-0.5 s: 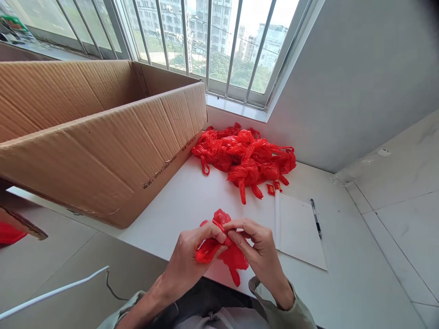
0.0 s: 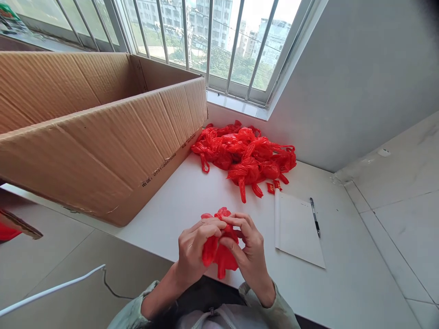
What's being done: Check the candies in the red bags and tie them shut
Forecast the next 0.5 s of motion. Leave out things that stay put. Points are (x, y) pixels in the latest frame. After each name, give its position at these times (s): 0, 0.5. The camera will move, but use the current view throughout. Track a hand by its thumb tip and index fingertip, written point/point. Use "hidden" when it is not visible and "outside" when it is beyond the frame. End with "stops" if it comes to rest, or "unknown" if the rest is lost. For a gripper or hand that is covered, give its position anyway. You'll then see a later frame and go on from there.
small red plastic candy bag: (221, 247) (213, 252)
left hand: (221, 237)/(221, 238) (211, 227)/(218, 227)
right hand: (226, 235)/(223, 222) (227, 223)/(218, 217)

